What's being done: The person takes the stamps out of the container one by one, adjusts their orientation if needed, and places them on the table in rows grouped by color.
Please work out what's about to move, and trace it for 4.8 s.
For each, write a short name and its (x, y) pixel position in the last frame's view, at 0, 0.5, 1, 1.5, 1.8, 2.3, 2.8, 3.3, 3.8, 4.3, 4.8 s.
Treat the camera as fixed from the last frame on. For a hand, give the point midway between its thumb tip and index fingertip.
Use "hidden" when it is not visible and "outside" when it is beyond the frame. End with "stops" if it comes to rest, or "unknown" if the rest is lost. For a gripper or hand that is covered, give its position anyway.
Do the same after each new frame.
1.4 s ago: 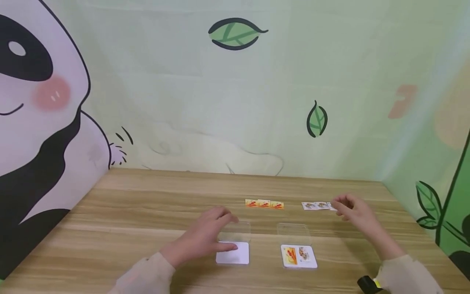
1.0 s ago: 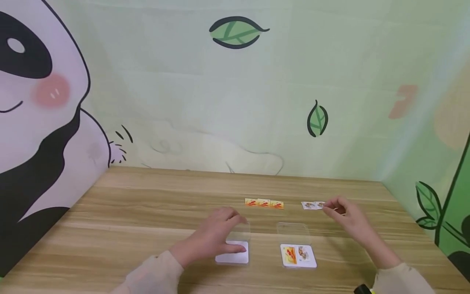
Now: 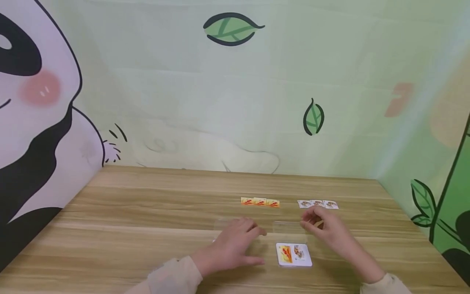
left hand: (260, 239) (267, 240) (271, 243) stops
right hand: (293, 215) (286, 222) (282, 232) (279, 239) (279, 242) (278, 243) (278, 242) (279, 241) stops

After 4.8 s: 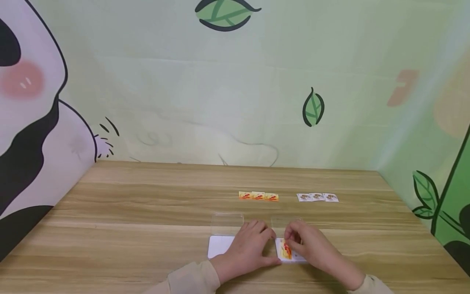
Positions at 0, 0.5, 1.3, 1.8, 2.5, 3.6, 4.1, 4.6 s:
yellow and red stamp: (286, 251) (287, 250) (289, 242) (288, 238) (292, 226) (291, 207) (289, 200) (289, 197)
right hand: (279, 234) (281, 233) (284, 229) (286, 224) (290, 216) (289, 199) (287, 193) (288, 191)

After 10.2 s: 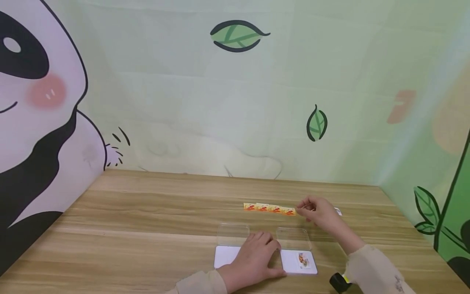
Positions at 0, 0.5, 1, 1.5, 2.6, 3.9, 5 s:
right hand: (289, 204) (291, 209) (294, 216) (298, 223) (295, 242) (295, 250) (296, 248)

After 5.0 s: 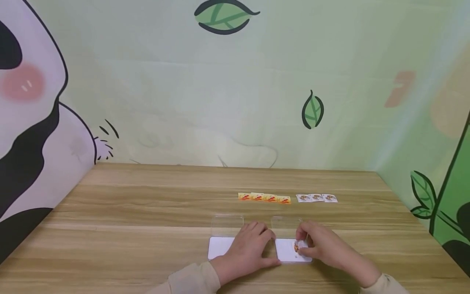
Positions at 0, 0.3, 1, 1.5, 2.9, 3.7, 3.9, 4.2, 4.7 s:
white stamp with brown figure: (297, 248) (298, 249) (299, 250) (300, 250) (303, 248) (306, 235) (306, 233) (309, 227) (310, 217)
right hand: (290, 238) (291, 237) (292, 236) (294, 235) (298, 233) (303, 222) (303, 221) (305, 216) (308, 207)

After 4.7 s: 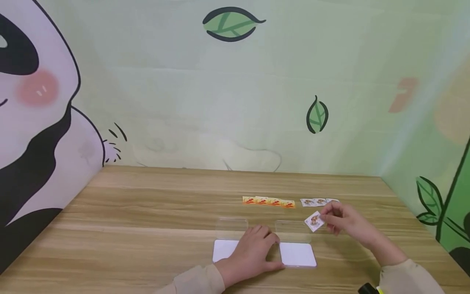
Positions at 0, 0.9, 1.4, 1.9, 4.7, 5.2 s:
white stamp with brown figure: (314, 221) (323, 211) (329, 209) (337, 206) hidden hidden
right hand: (312, 211) (319, 203) (325, 202) (330, 201) unknown

